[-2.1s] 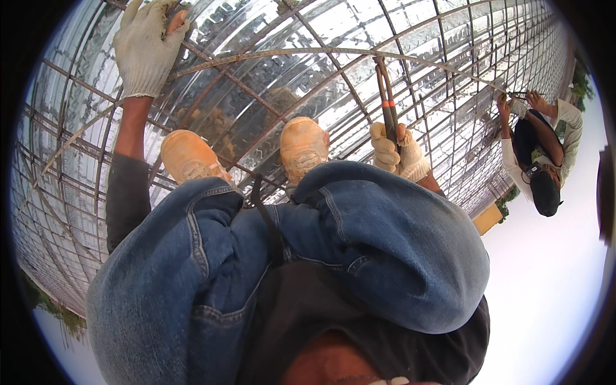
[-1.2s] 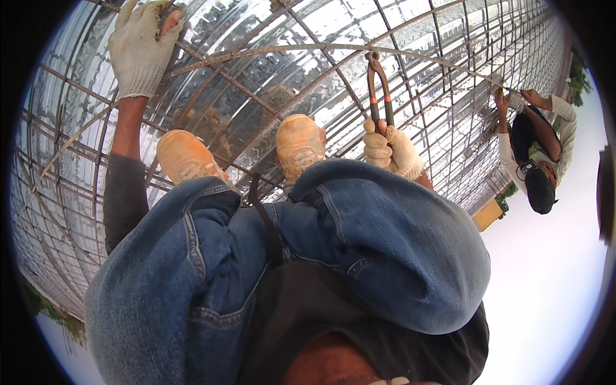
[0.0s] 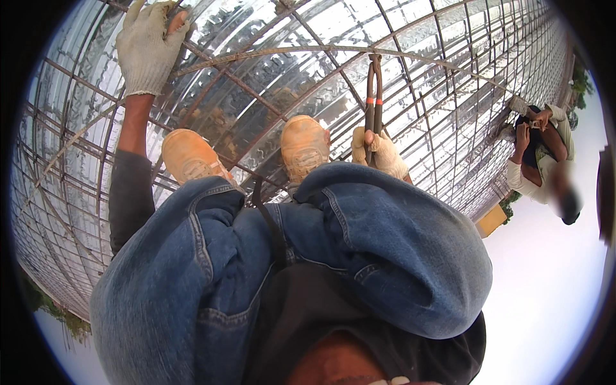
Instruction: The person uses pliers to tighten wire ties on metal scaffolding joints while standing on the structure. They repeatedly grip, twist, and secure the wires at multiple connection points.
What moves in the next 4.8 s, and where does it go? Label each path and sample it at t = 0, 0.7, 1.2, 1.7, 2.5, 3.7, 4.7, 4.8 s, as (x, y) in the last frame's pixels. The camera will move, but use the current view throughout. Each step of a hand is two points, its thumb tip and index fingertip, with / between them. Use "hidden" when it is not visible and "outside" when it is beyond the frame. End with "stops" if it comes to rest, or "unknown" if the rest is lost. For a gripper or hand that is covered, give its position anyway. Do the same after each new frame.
pliers with orange-banded black handles: (374, 98) (376, 100) (386, 98) (372, 99) (373, 99) (355, 144) stops
right hand: (371, 131)/(360, 144) (370, 130)/(355, 131) (376, 133)/(393, 116) (374, 112)/(347, 108) (367, 111)/(345, 115) (359, 96)/(368, 84) (383, 67)/(388, 61) (383, 67)/(386, 63)

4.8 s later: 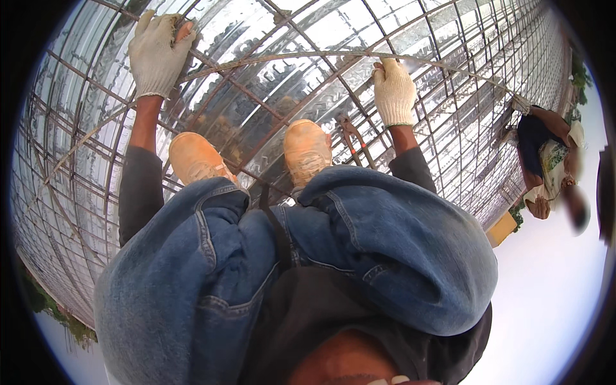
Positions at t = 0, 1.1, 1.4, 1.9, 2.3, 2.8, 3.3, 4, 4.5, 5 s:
thin metal tie wire: (377, 61) (366, 82) (331, 91) (318, 81) (309, 71) (314, 64) (284, 47) outside (371, 77) (377, 70)
left hand: (190, 27)/(175, 17) (226, 34)/(211, 20) (317, 86)/(319, 82) (293, 69)/(297, 65) (308, 78)/(312, 72) (303, 66)/(308, 61) (277, 38)/(278, 31) outside (382, 61)/(381, 58) (391, 43)/(386, 30)
right hand: (378, 67)/(381, 63) (368, 84)/(375, 83) (339, 100)/(341, 94) (331, 85)/(330, 78) (317, 67)/(309, 65) (315, 63)/(321, 50) (296, 72)/(291, 53) (345, 22)/(338, 1) (375, 90)/(362, 78) (381, 90)/(371, 84)

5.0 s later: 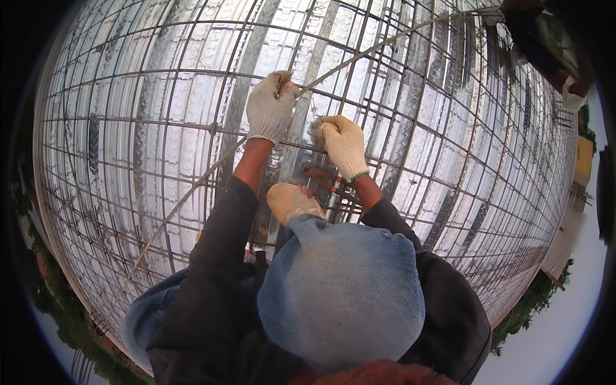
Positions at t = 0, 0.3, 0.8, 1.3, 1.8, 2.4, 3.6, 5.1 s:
thin metal tie wire: (314, 112) (309, 95) (304, 96) (311, 95) (308, 91) (308, 85) stops
left hand: (293, 86)/(287, 78) (302, 79)/(296, 73) (309, 76)/(304, 75) (312, 75)/(310, 74) (309, 82)/(310, 79) (313, 90)/(309, 80) (313, 88)/(309, 82) (305, 72)/(310, 76)
right hand: (327, 125)/(322, 125) (313, 104)/(306, 104) (309, 96)/(305, 95) (312, 104)/(315, 103) (317, 96)/(310, 99) (321, 85)/(310, 89) (323, 98)/(317, 88) (322, 85)/(320, 80)

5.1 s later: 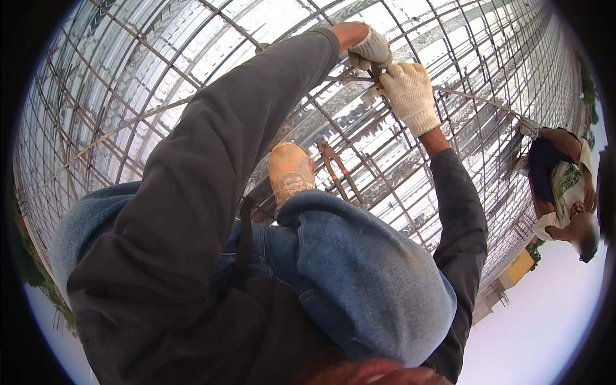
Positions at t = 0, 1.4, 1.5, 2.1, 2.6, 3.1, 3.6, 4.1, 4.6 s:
pliers with orange-banded black handles: (339, 173) (326, 166) (333, 168) (404, 124) (397, 113) (397, 117) (403, 122) (421, 110) (414, 114)
left hand: (377, 63)/(375, 68) outside (191, 1)/outside (139, 88)/(135, 69) (144, 93)/(142, 77) stops
right hand: (385, 86)/(386, 80) (331, 181)/(342, 154) (333, 183)/(343, 156) (406, 139)/(404, 107) (408, 129)/(406, 100) (406, 125)/(401, 96) (398, 124)/(396, 132) (433, 130)/(439, 116) (423, 137)/(425, 132)

